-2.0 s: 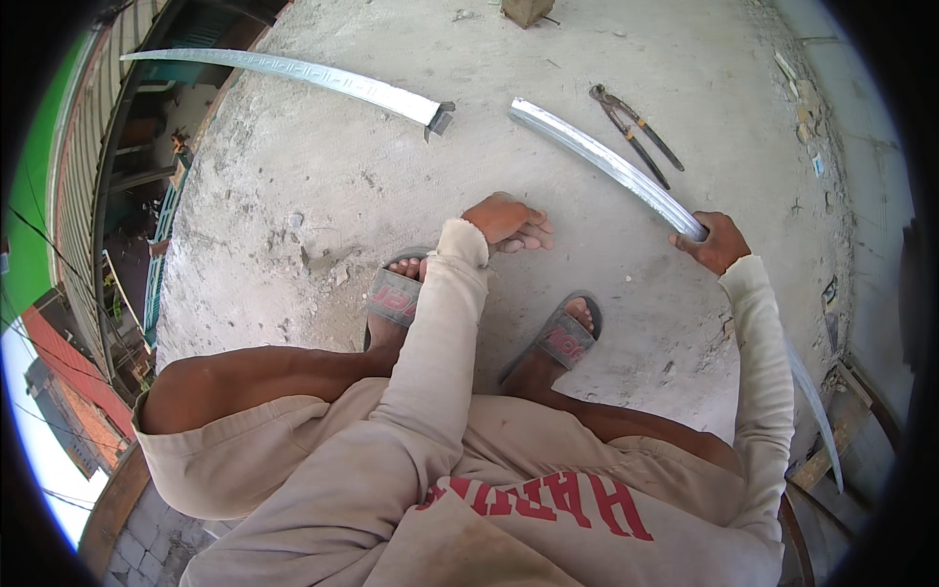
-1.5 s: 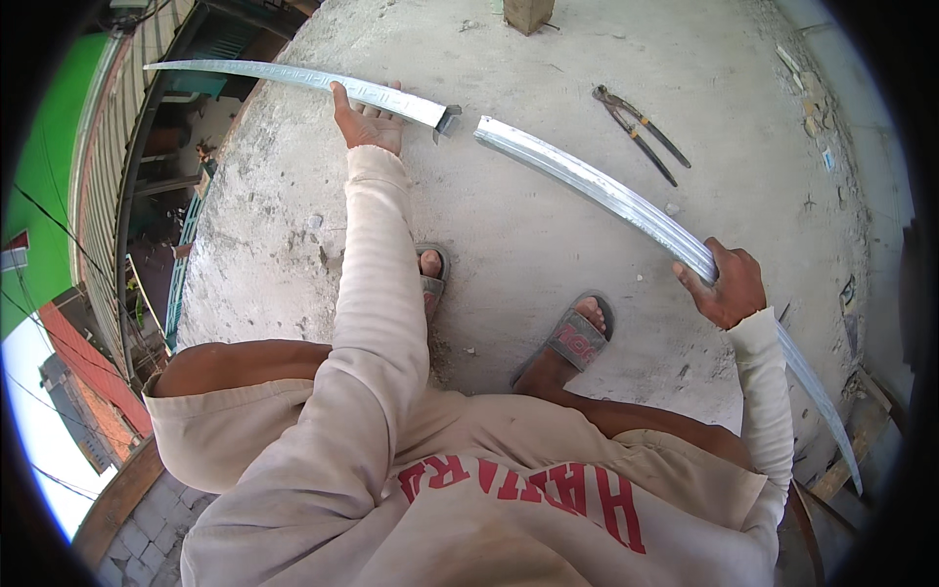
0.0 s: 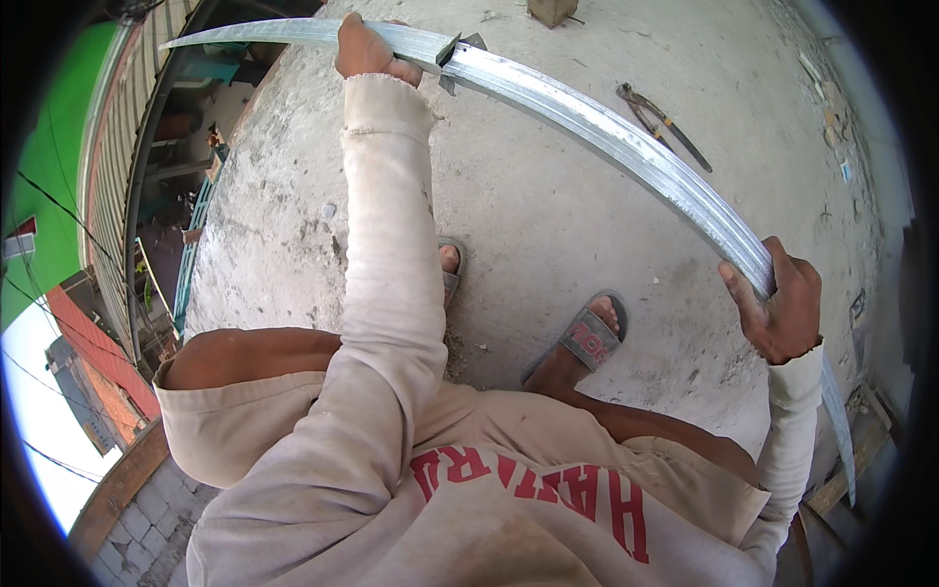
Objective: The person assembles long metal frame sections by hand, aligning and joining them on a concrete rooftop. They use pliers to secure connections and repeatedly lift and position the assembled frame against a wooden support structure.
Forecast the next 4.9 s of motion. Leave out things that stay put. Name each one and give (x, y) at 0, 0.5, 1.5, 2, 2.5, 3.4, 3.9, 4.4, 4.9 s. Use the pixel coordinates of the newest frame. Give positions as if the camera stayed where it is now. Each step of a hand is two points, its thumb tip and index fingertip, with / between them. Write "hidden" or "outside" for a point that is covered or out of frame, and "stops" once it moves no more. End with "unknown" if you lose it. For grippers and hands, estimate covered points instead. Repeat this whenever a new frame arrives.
long galvanized metal channel: (305, 29) (298, 20) (305, 9) (324, 7) (332, 58) (365, 50) (368, 58) (338, 57) (332, 65)
shorter galvanized metal channel: (704, 210) (715, 198) (727, 195) (719, 193) (713, 284) (723, 275) (721, 285) (728, 274) (724, 297)
left hand: (349, 22)/(373, 25) (344, 9)/(369, 12) (339, 4)/(373, 0) (358, 4)/(398, 5) (394, 61)/(416, 77) (461, 61)/(456, 69) (452, 67)/(451, 81) (371, 37)/(382, 56) (384, 52)/(376, 59)
right hand: (726, 269)/(756, 265) (737, 256)/(770, 254) (745, 248)/(777, 226) (737, 234)/(769, 209) (728, 313)/(745, 289) (748, 310)/(758, 299) (738, 303)/(747, 291) (784, 346)/(793, 332) (786, 361)/(796, 358)

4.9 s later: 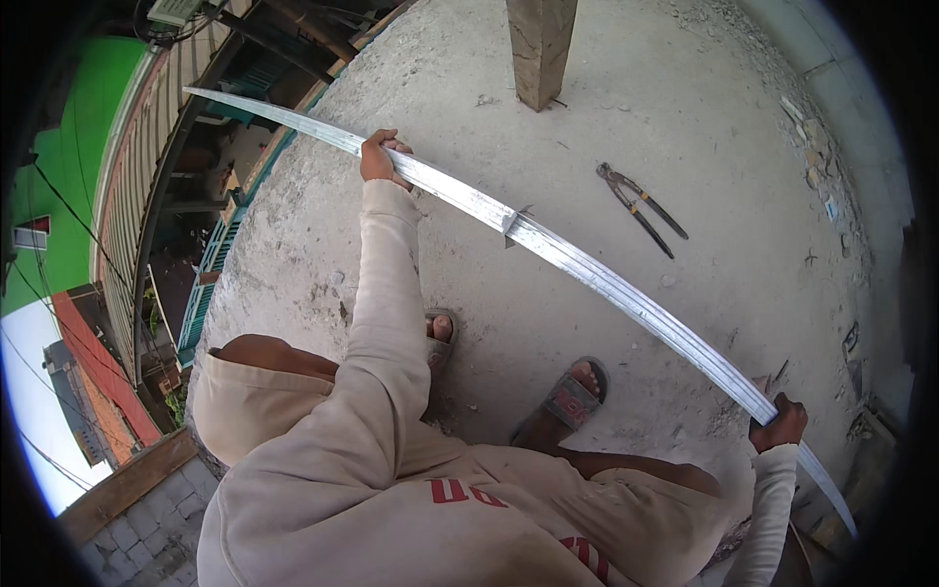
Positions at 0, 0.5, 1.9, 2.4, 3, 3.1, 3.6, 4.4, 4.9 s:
long galvanized metal channel: (349, 142) (378, 139) (181, 132) (210, 180) (537, 418) (592, 458) outside hidden hidden
shorter galvanized metal channel: (704, 360) (759, 394) hidden hidden hidden hidden hidden hidden hidden
left hand: (395, 132)/(389, 138) (382, 103)/(371, 119) (451, 239)/(443, 253) (529, 321)/(515, 337) (670, 499)/(614, 481) outside/(662, 468) outside unknown
right hand: (766, 415)/(776, 411) (774, 425)/(790, 412) outside/(751, 575) outside/(560, 546) (712, 469)/(680, 446) (738, 492)/(713, 475) (811, 568)/(799, 570) unknown

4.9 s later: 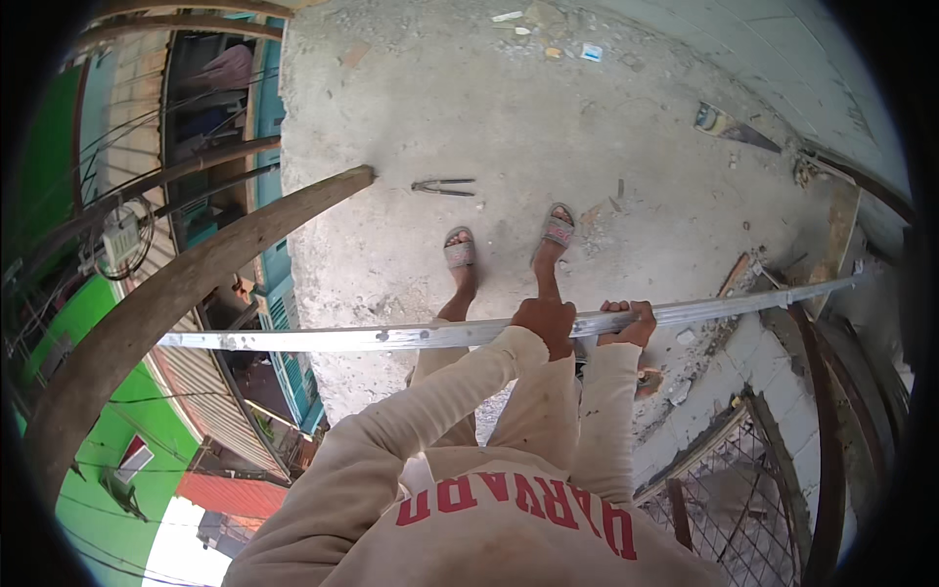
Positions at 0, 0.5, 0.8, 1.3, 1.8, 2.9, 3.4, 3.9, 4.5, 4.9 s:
long galvanized metal channel: (440, 335) (336, 321) (305, 330) (308, 295) (400, 318) (486, 371) (481, 359) (493, 346) (265, 355) (246, 356)
shorter galvanized metal channel: (807, 291) (736, 313) (696, 344) (717, 327) (786, 302) (853, 384) (862, 400) (863, 410) (786, 422) (764, 431)
left hand: (571, 341)/(559, 321) (304, 336)/(275, 359) (280, 310)/(269, 335) (258, 287)/(264, 291) (305, 307)/(311, 309) (326, 375)/(346, 362) (296, 370)/(316, 357) (269, 371)/(285, 351) (300, 356)/(312, 344) (317, 377)/(336, 362)
right hand: (635, 299)/(633, 307) (620, 295)/(617, 299) (586, 291)/(579, 290) (504, 277)/(505, 272) (605, 297)/(605, 295) (602, 383)/(599, 374) (602, 319)/(603, 321) (590, 310)/(581, 310) (631, 309)/(622, 296) (648, 305)/(636, 290)

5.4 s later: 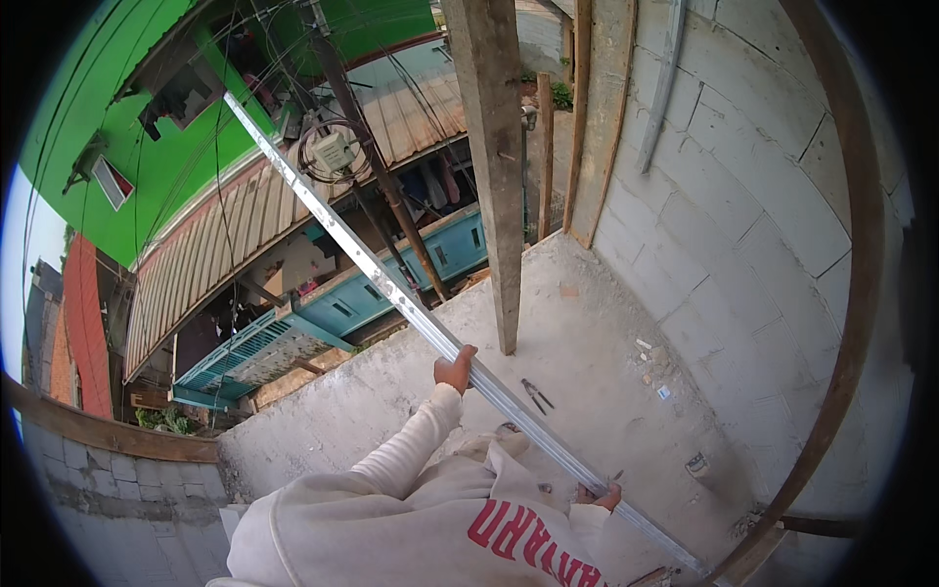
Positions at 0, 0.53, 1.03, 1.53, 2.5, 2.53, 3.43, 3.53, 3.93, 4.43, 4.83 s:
long galvanized metal channel: (415, 314) (394, 279) (385, 276) (395, 308) (310, 186) (313, 190) (294, 257) (301, 269) (306, 321) (376, 388) (365, 379)
shorter galvanized metal channel: (687, 558) (712, 582) (668, 575) (678, 553) (606, 511) (603, 508) (563, 474) (564, 490) (577, 525) (616, 556) (619, 553)
left hand: (472, 348)/(469, 358) (387, 245)/(389, 259) (414, 272)/(419, 284) (320, 200)/(315, 212) (305, 205)/(344, 205) (310, 211)/(348, 211) (359, 317)/(376, 324) (368, 335)/(384, 339) (372, 374)/(381, 376) (368, 360)/(376, 366) (355, 349)/(361, 348)
right hand: (616, 483)/(610, 478) (572, 432)/(566, 427) (466, 388)/(455, 381) (598, 518)/(651, 498) (565, 452)/(574, 454) (560, 449)/(570, 450) (544, 457)/(551, 458) (553, 473)/(560, 475) (542, 503)/(552, 498) (518, 510)/(532, 501) (513, 505)/(526, 493)

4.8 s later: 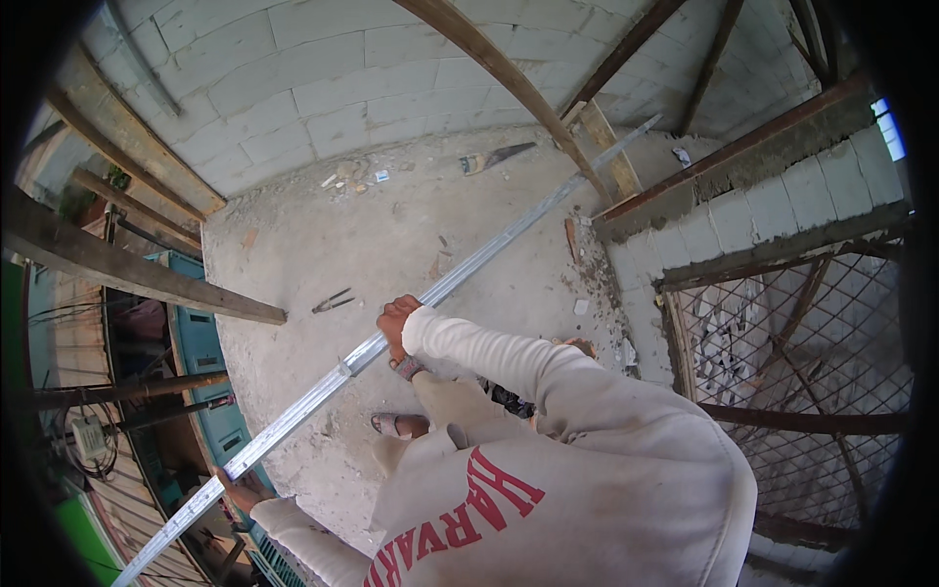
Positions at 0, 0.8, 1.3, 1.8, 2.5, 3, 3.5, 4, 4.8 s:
long galvanized metal channel: (235, 468) (170, 477) (182, 463) (176, 473) (160, 471) (188, 476) (277, 415) (316, 360) (247, 368)
shorter galvanized metal channel: (496, 247) (477, 240) (480, 242) (436, 260) (390, 290) (460, 264) (492, 227) (520, 195) (484, 201)
left hand: (213, 470)/(221, 464) (211, 420)/(223, 416) (179, 434)/(197, 431) (160, 463)/(164, 469) (146, 462)/(148, 466) (174, 463)/(182, 469) (247, 424)/(242, 417) (278, 402)/(277, 404) (251, 384)/(251, 384)
right hand: (401, 349)/(394, 333) (417, 286)/(411, 271) (424, 286)/(418, 272) (358, 335)/(355, 324) (337, 356)/(328, 336) (385, 312)/(386, 315) (381, 308)/(374, 311) (391, 275)/(392, 283) (394, 250)/(394, 249)

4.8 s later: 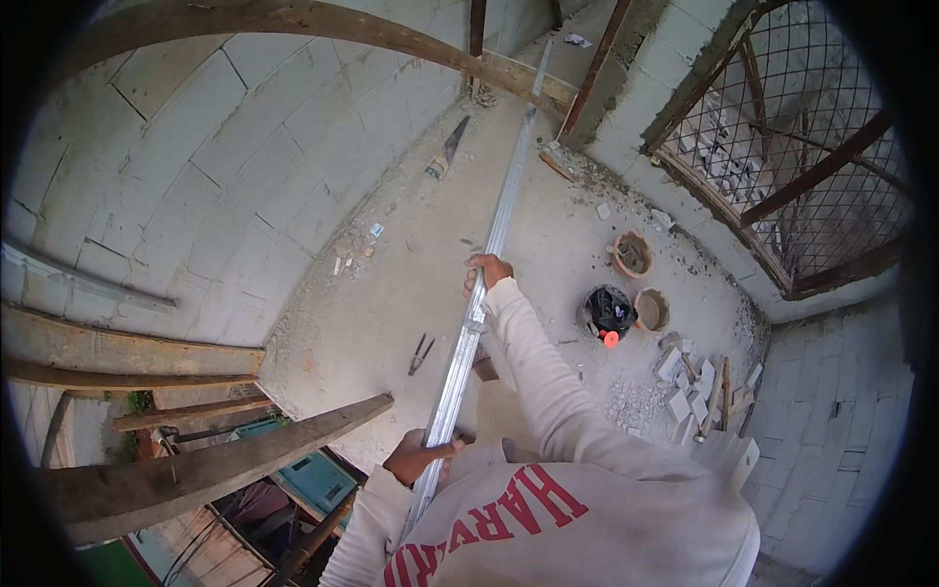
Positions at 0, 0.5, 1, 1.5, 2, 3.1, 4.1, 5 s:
long galvanized metal channel: (437, 440) (455, 407) (452, 397) (436, 392) (430, 435) (381, 441) (361, 583) outside
shorter galvanized metal channel: (512, 176) (510, 172) (508, 166) (498, 165) (497, 192) (501, 231) (486, 242) (440, 337)
left hand: (460, 444)/(455, 447) (477, 415)/(473, 406) (471, 418)/(468, 408) (458, 403)/(451, 395) (452, 460)/(440, 461) (389, 471)/(386, 458) (381, 424)/(372, 420) (281, 549)/(267, 545)
right hand: (474, 262)/(471, 262) (490, 215)/(483, 220) (484, 221)/(480, 226) (476, 209)/(473, 216) (487, 199)/(485, 205) (480, 251)/(485, 254) (451, 275)/(451, 284) (402, 338)/(405, 336)

